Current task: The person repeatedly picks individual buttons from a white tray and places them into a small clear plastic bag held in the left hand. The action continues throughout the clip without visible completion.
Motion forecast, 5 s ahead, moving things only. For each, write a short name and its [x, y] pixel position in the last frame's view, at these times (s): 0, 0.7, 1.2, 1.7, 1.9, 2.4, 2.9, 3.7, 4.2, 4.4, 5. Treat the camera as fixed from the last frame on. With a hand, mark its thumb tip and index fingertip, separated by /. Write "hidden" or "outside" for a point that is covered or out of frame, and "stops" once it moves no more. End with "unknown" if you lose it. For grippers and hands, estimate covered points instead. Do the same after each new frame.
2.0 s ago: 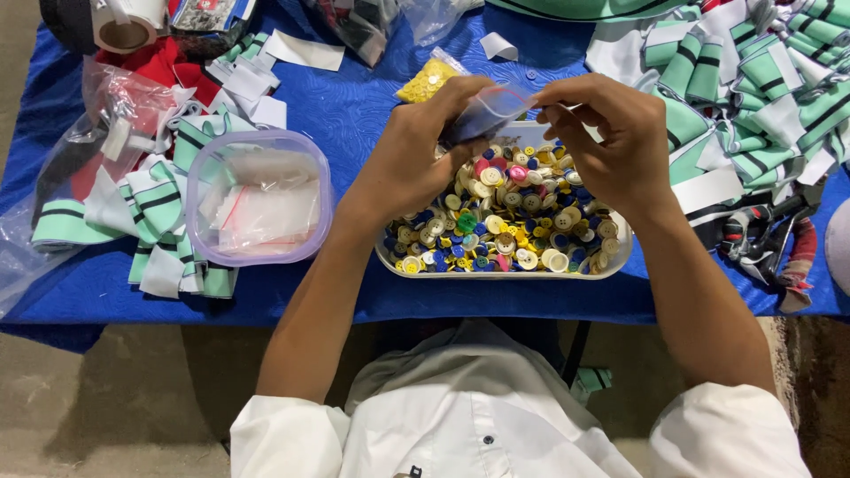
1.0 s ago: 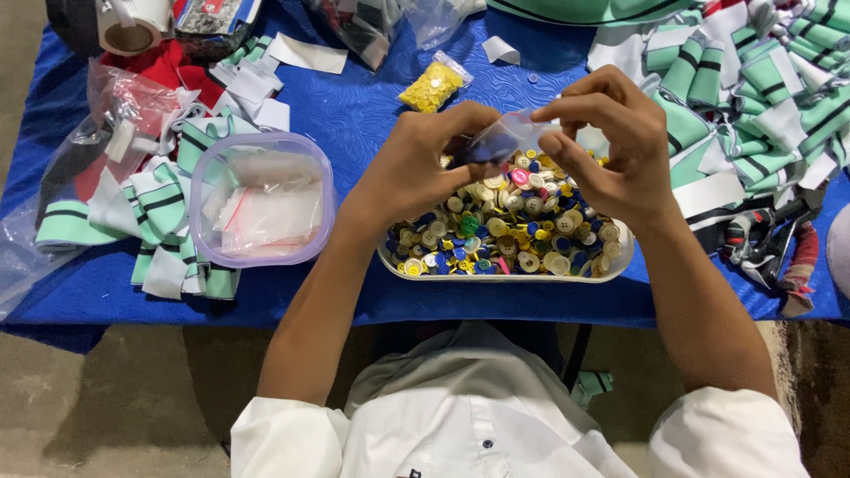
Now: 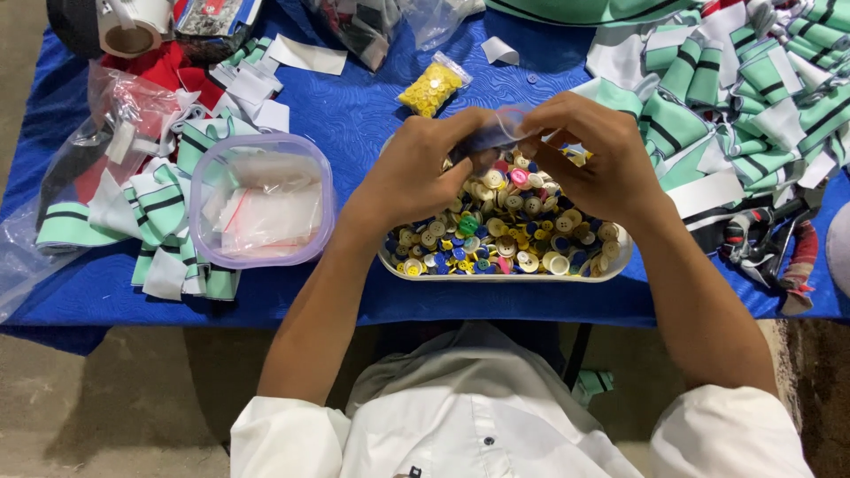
small clear zip bag with blue buttons: [494, 131] [482, 126] [471, 130] [474, 133] [474, 134] [476, 137] [476, 138] [479, 143] [486, 149] [484, 152] [474, 117]
left hand: [491, 162]/[506, 134] [502, 152]/[493, 123] [505, 151]/[487, 133] [506, 152]/[492, 135] [507, 150]/[494, 137] [507, 154]/[493, 140] [507, 156]/[491, 142] [504, 165]/[487, 144] [509, 174]/[492, 145] [508, 179]/[484, 158] [495, 156]/[487, 84]
right hand: [526, 143]/[515, 131] [529, 156]/[525, 155] [504, 217]/[482, 191] [517, 168]/[496, 157] [520, 157]/[498, 142] [528, 160]/[496, 138] [522, 152]/[502, 129] [531, 154]/[506, 125] [527, 148]/[517, 123] [524, 159]/[519, 132] [505, 189]/[503, 190]

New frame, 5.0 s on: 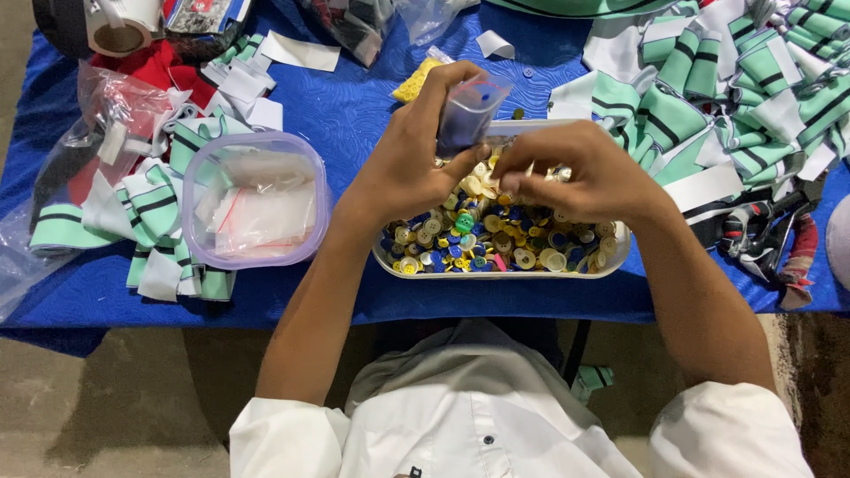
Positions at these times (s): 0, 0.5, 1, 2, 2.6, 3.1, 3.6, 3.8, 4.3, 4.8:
small clear zip bag with blue buttons: [469, 113] [467, 108] [466, 112] [474, 117] [461, 96] [468, 107] [463, 99] stops
left hand: [491, 152]/[481, 79] [498, 156]/[478, 83] [491, 148]/[478, 103] [494, 144]/[497, 96] [494, 149]/[476, 96] [497, 162]/[482, 84] [494, 145]/[479, 98] [492, 146]/[482, 92] [495, 137]/[482, 98] [491, 137]/[478, 99]
right hand: [501, 186]/[500, 187] [495, 207]/[482, 204] [494, 202]/[478, 199] [487, 225]/[472, 211] [457, 248]/[429, 205] [494, 232]/[469, 214] [500, 201]/[482, 189] [503, 203]/[479, 189] [510, 183]/[477, 177] [503, 191]/[470, 166]

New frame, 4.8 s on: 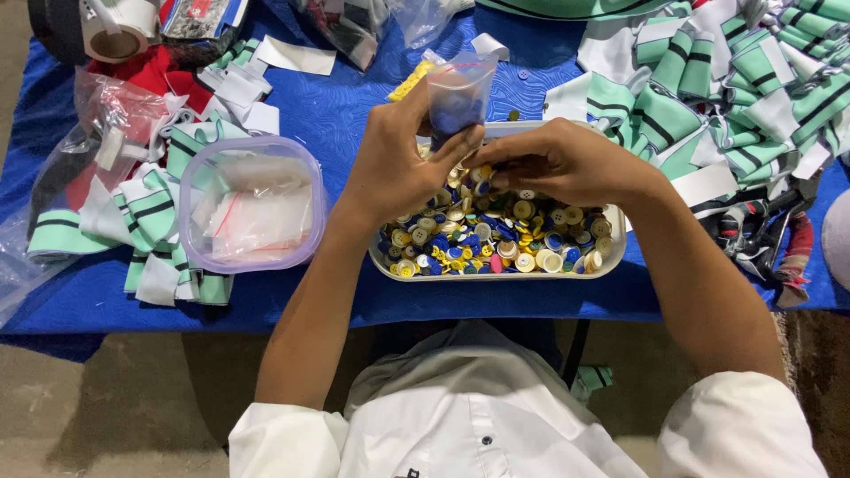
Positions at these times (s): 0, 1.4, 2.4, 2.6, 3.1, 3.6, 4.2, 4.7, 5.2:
small clear zip bag with blue buttons: [458, 98] [436, 101] [476, 145] [460, 120] [451, 95] [454, 110] [462, 111] [477, 141] [472, 132]
left hand: [486, 137]/[472, 99] [474, 115]/[453, 84] [499, 172]/[485, 148] [495, 151]/[475, 102] [485, 136]/[462, 81] [484, 140]/[475, 100] [493, 154]/[474, 100] [493, 166]/[464, 157] [488, 153]/[462, 151]
right hand: [499, 190]/[466, 166] [499, 155]/[474, 147] [523, 129]/[507, 118] [530, 112]/[520, 103] [496, 186]/[480, 184] [482, 214]/[455, 205] [492, 200]/[487, 199] [530, 125]/[533, 117] [529, 110]/[525, 106]

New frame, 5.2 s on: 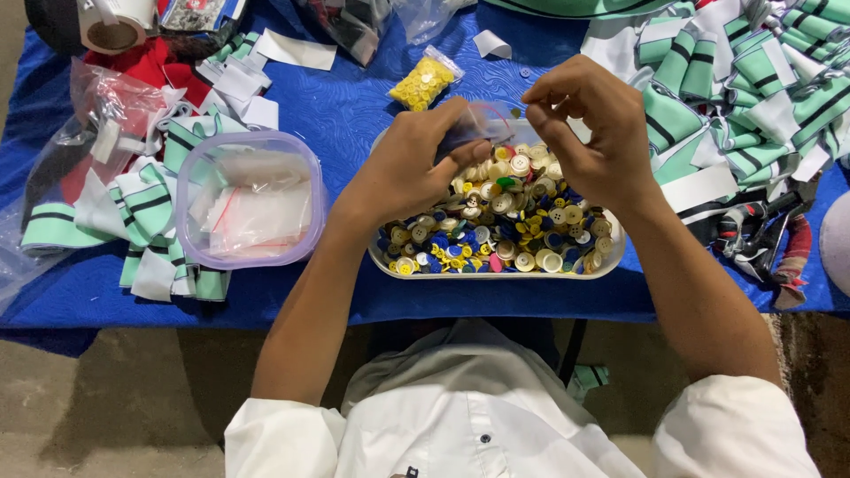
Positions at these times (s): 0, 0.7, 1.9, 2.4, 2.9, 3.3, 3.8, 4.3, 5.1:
small clear zip bag with blue buttons: [475, 127] [457, 111] [460, 113] [460, 115] [459, 117] [466, 127] [471, 142] [476, 152] [476, 146]
small blue button: hidden hidden [490, 185] [500, 159] hidden hidden hidden hidden hidden
left hand: [491, 149]/[465, 146] [492, 129]/[471, 107] [493, 131]/[470, 124] [491, 132]/[464, 129] [491, 136]/[471, 123] [495, 144]/[463, 140] [500, 161]/[468, 155] [503, 177]/[486, 153] [497, 174]/[487, 152]
right hand: [533, 106]/[529, 102] [523, 212]/[510, 222] [506, 194]/[480, 183] [505, 167]/[488, 166] [513, 155]/[510, 161] [521, 139]/[510, 156] [552, 116]/[540, 126] [516, 140]/[500, 135] [525, 130]/[506, 120]

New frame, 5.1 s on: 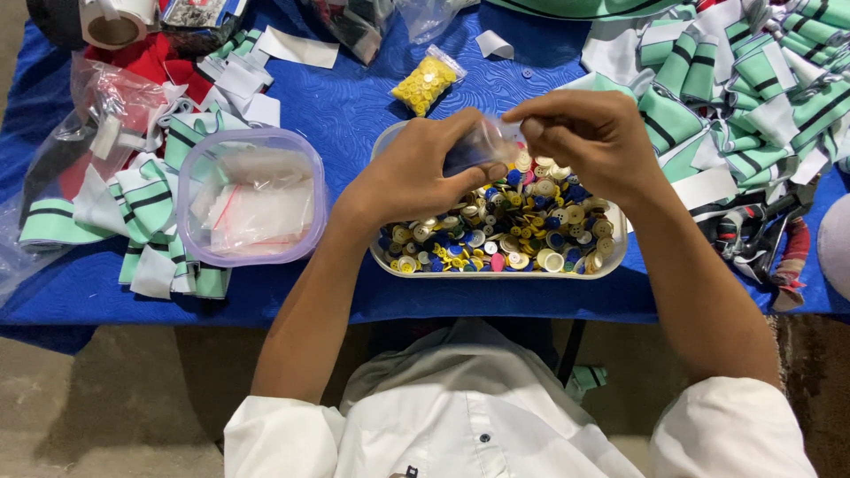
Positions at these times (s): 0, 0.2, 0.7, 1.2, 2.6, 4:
small clear zip bag with blue buttons: [479, 145] [475, 137] [480, 128] [477, 134] [471, 109] [476, 121]
left hand: [500, 173]/[490, 151] [493, 168]/[490, 127] [488, 157]/[497, 115] [496, 154]/[494, 127] [500, 148]/[481, 89] [492, 138]/[483, 120]
right hand: [528, 129]/[510, 120] [538, 96]/[538, 93] [521, 114]/[509, 109] [517, 128]/[503, 115] [521, 140]/[493, 142] [515, 182]/[504, 171]

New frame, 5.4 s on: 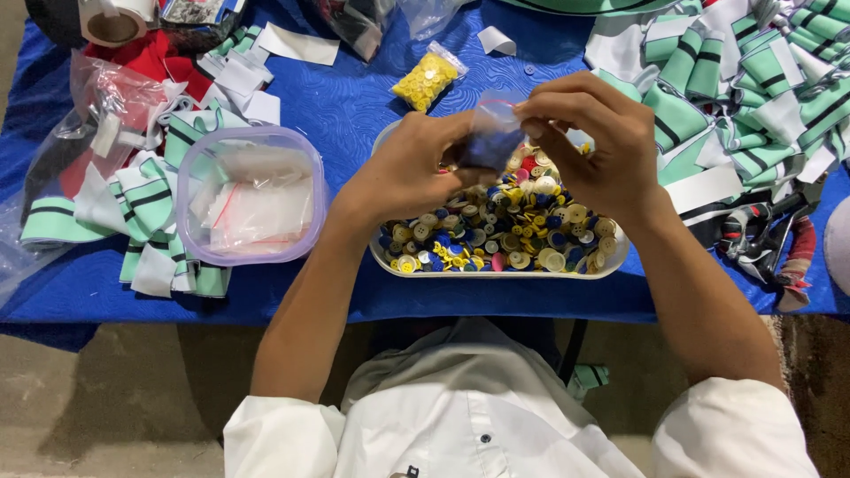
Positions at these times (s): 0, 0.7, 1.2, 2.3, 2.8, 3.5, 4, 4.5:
small clear zip bag with blue buttons: [493, 134] [491, 141] [497, 136] [483, 118] [475, 112] [482, 107] [484, 118] [488, 144]
small blue button: hidden hidden hidden hidden hidden hidden [526, 104] [516, 132]
left hand: [493, 183]/[508, 141] [492, 182]/[492, 150] [488, 167]/[489, 166] [496, 161]/[501, 114] [494, 152]/[486, 109] [489, 145]/[496, 91] [497, 147]/[502, 106] [502, 176]/[492, 149]
right hand: [528, 120]/[521, 112] [527, 127]/[520, 123] [515, 143]/[519, 125] [531, 124]/[534, 76] [511, 189]/[487, 185] [499, 177]/[486, 165] [532, 112]/[530, 98] [524, 133]/[524, 123]

